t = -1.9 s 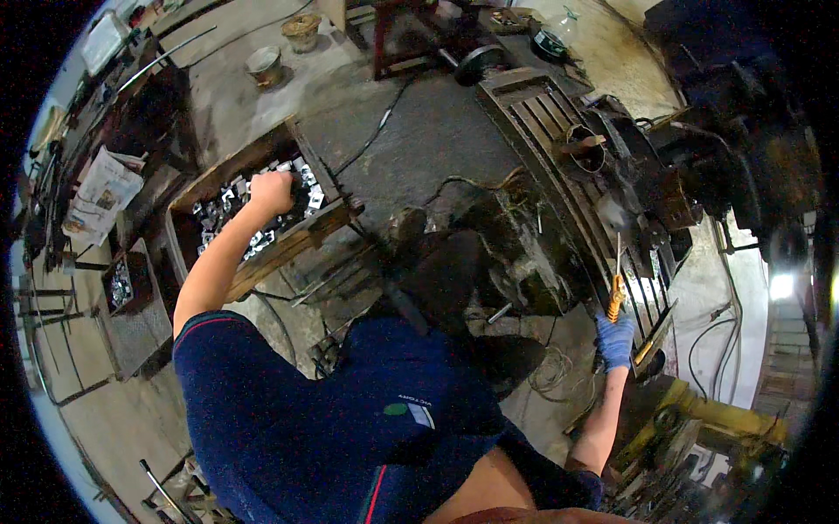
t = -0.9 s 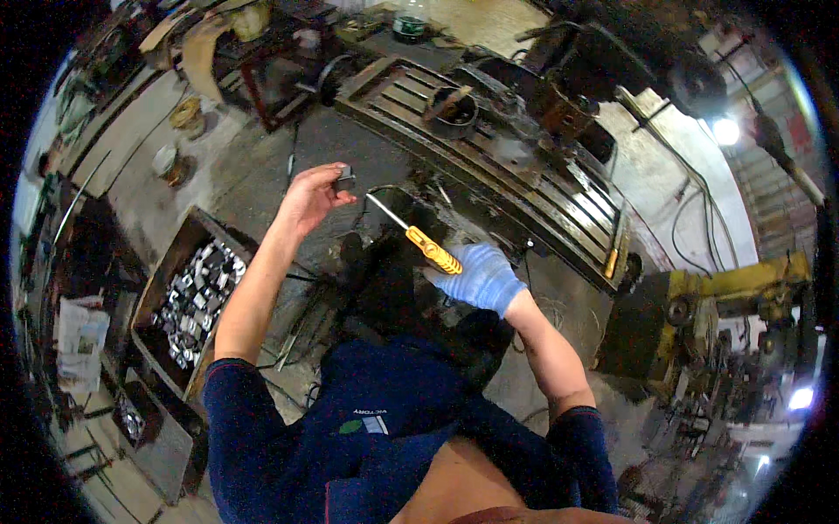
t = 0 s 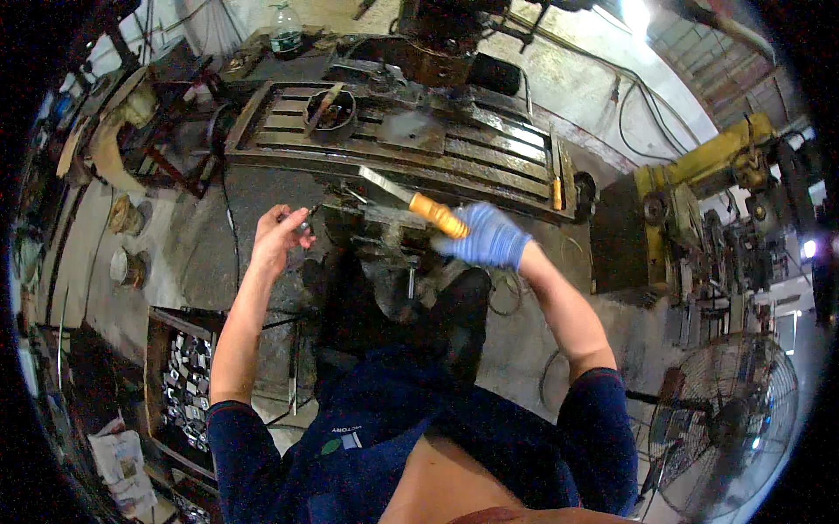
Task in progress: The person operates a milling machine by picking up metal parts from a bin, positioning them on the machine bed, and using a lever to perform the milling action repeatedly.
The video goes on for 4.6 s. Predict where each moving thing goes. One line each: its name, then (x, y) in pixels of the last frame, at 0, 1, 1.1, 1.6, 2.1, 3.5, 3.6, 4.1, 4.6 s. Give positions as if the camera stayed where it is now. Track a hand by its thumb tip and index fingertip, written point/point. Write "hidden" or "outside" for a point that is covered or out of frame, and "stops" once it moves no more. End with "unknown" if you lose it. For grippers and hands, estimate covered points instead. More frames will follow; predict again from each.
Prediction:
yellow air blow gun: (433, 212) (467, 207) stops
milling machine feed lever: (728, 26) (728, 26) (728, 26) (728, 26) (728, 26) (673, 91) (655, 96) (655, 98) (647, 110)
small metal part: (303, 225) (414, 120) (415, 121) (424, 108) (415, 102) (417, 101) (419, 102) (415, 101) (425, 103)
left hand: (301, 207)/(295, 215) (418, 130)/(411, 120) (415, 131)/(411, 121) (421, 116)/(420, 109) (417, 109)/(409, 96) (416, 109)/(403, 105) (425, 111)/(404, 106) (416, 107)/(405, 95) (345, 157)/(349, 143)
right hand: (439, 246)/(449, 236) (501, 248)/(506, 242) (514, 261)/(518, 254) (533, 276)/(538, 269) (646, 162)/(654, 145) (709, 139)/(708, 126) (683, 151)/(689, 136) (695, 153)/(681, 142) (679, 158)/(672, 137)

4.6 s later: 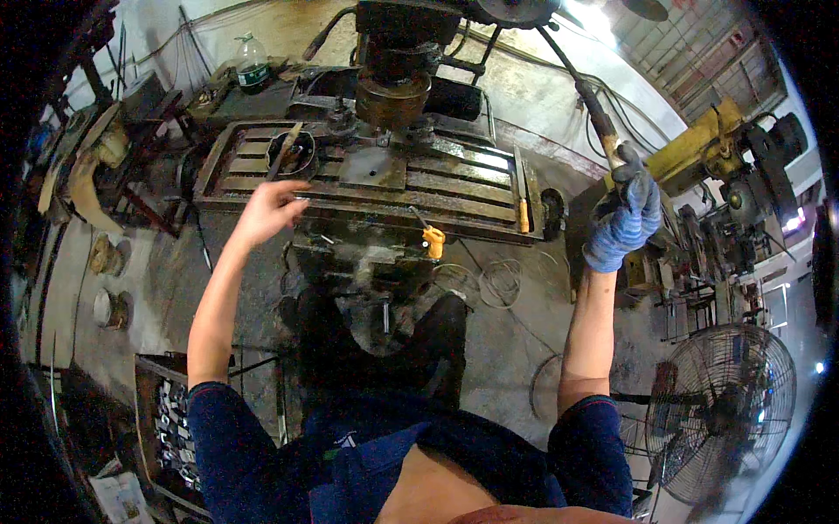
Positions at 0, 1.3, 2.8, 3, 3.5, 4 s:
yellow air blow gun: (433, 238) (433, 238) (433, 238) (439, 236) (466, 227) (412, 183)
milling machine feed lever: (604, 128) (615, 134) (695, 45) stops
small metal part: hidden hidden (119, 342) (143, 277) (182, 263) (201, 275)
left hand: (305, 203)/(308, 188) (163, 380)/(159, 380) (113, 354)/(116, 338) (138, 292)/(136, 270) (169, 265)/(176, 250) (192, 270)/(196, 261)
right hand: (641, 175)/(633, 152) (628, 171)/(631, 158) (474, 241)/(474, 240) (437, 248)/(434, 248) (446, 239)/(466, 225) (422, 206)/(435, 205)

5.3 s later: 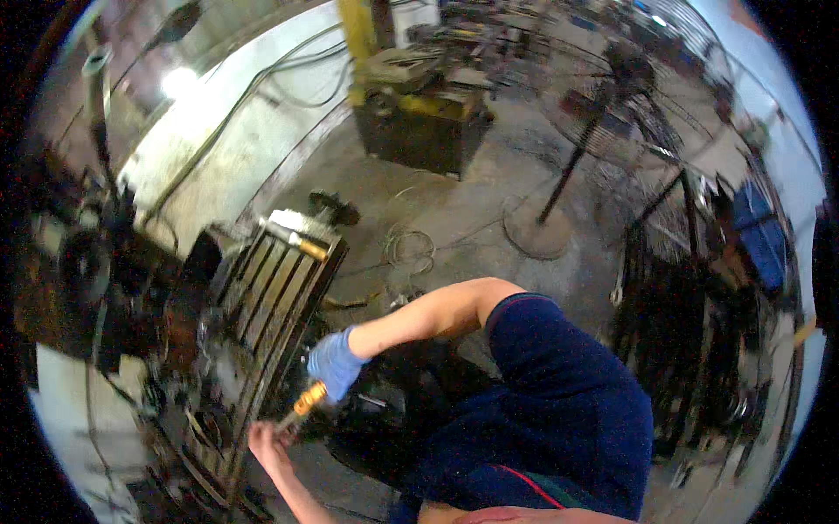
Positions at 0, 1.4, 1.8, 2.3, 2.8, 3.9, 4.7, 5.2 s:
yellow air blow gun: (308, 400) (309, 337) stops
milling machine feed lever: (96, 111) (96, 111) (91, 136) (171, 212) (173, 205) (196, 190) (198, 182) (214, 183)
wooden-handled oil brush: (201, 432) (201, 432) (201, 432) (201, 432) (201, 432) (191, 413) (210, 380) (218, 354)
small metal part: (279, 434) (218, 341) (217, 338) (220, 338) (219, 337) (213, 349) stops
left hand: (266, 422)/(262, 423) (224, 341)/(217, 344) (222, 341)/(219, 353) (224, 342)/(219, 353) (223, 340)/(217, 351) (209, 410)/(195, 407) (209, 391)/(209, 387) (217, 370)/(214, 366)
right hand: (337, 399)/(336, 379) (369, 280)/(367, 271) (127, 26)/(111, 35) (219, 163)/(227, 160) (206, 173)/(210, 166) (225, 177)/(221, 179) (220, 178)/(217, 180) (229, 188)/(228, 194)

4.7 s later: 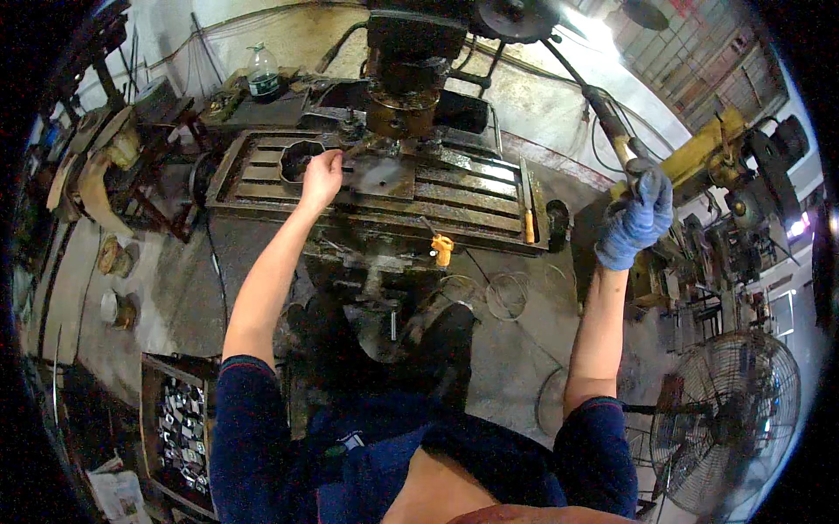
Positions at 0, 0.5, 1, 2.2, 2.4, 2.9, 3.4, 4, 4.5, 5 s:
yellow air blow gun: (442, 246) (442, 246) (442, 246) (442, 246) (442, 246) (442, 246) (442, 246) (445, 245) (425, 218) (410, 199)
milling machine feed lever: (611, 124) (607, 137) (593, 142) (612, 127) (624, 124) (704, 84) (675, 46) stops
wooden-handled oil brush: (351, 153) (381, 155) (390, 168) (387, 158) (388, 157) (378, 150) (300, 150) (298, 161) stops
left hand: (338, 156)/(339, 153) (364, 158)/(363, 153) (366, 173)/(368, 168) (364, 163)/(366, 165) (365, 163)/(366, 163) (356, 156)/(353, 153) (287, 162)/(283, 159) (251, 214)/(244, 200) (229, 267)/(224, 257) (244, 273)/(241, 263)
right hand: (654, 171)/(640, 159) (645, 179)/(628, 170) (624, 187)/(610, 180) (652, 158)/(655, 146) (667, 150)/(664, 141) (731, 64)/(716, 47) (542, 229)/(552, 217) (431, 258)/(441, 254) (432, 240)/(446, 240) (419, 219)/(429, 220)

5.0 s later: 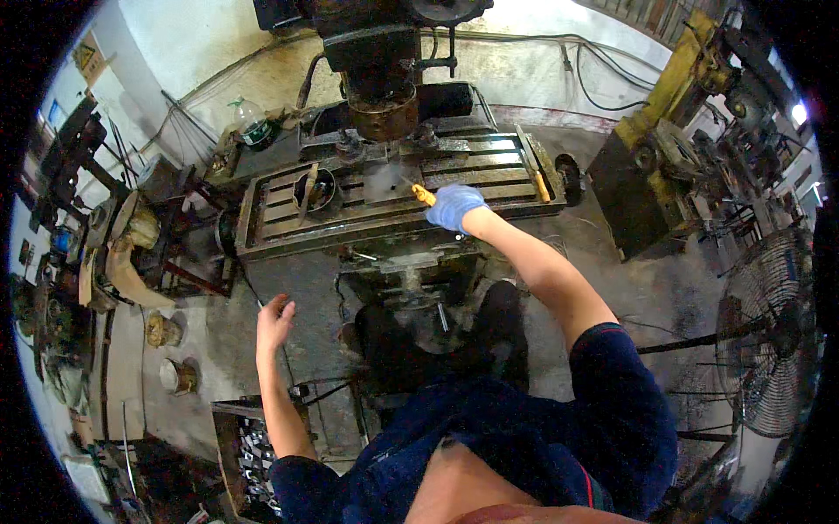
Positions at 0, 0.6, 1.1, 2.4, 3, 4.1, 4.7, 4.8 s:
yellow air blow gun: (422, 194) (414, 326) (410, 325) (390, 317) (466, 201) (467, 232) stops
small metal part: hidden hidden hidden (262, 312) (372, 188) (391, 162) stops
left hand: (290, 304)/(285, 297) (353, 297)/(360, 285) (239, 421)/(232, 413) (255, 311)/(262, 298) (376, 193)/(370, 184) (384, 164)/(381, 157) (394, 164)/(392, 158) (396, 161)/(395, 156)
right hand: (436, 210)/(446, 208) (429, 339)/(449, 325) (425, 343)/(433, 328) (399, 338)/(415, 318) (461, 219)/(465, 212) (525, 246)/(527, 245) (535, 219)/(536, 210) (535, 216)/(537, 208)

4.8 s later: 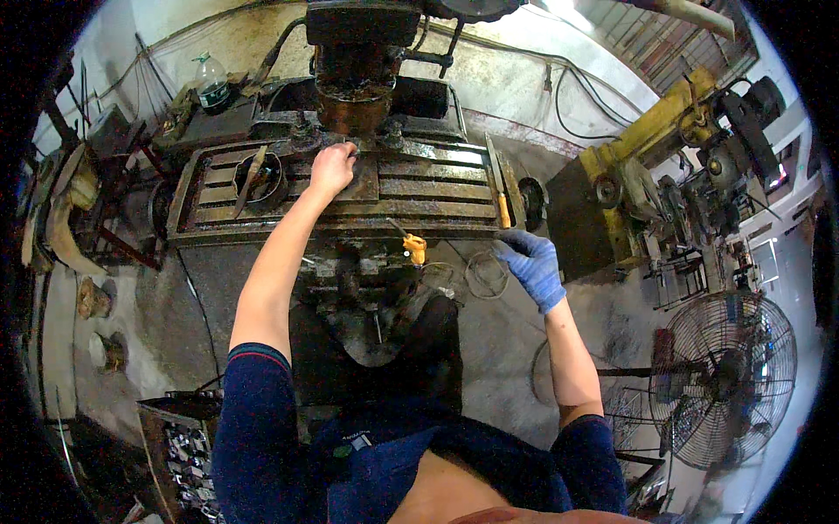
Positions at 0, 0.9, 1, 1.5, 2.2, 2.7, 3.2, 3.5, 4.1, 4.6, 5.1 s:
milling machine feed lever: (688, 12) (632, 87) (623, 100) (604, 109) (593, 109) (599, 113) (591, 108) (581, 114) (566, 125) (568, 126) (581, 107)
wooden-handled oil brush: (250, 179) (250, 179) (250, 179) (250, 179) (250, 179) (290, 167) (339, 152) (339, 156) (345, 174) (347, 177) (343, 167)
left hand: (353, 157)/(353, 151) (346, 155)/(335, 149) (350, 155)/(336, 154) (349, 154)/(336, 150) (238, 200)/(224, 178) (265, 192)/(266, 184) (321, 160)/(319, 153) (319, 166)/(319, 158) (317, 186)/(322, 176) (318, 184)/(322, 181) (314, 178)/(318, 174)
right hand: (497, 248)/(500, 238) (698, 132)/(678, 129) (687, 151)/(665, 147) (650, 162)/(640, 143) (659, 168)/(630, 148) (662, 167)/(634, 165) (658, 168)/(628, 167) (646, 171)/(617, 183) (619, 183)/(588, 185) (619, 184)/(599, 171) (637, 162)/(632, 136)

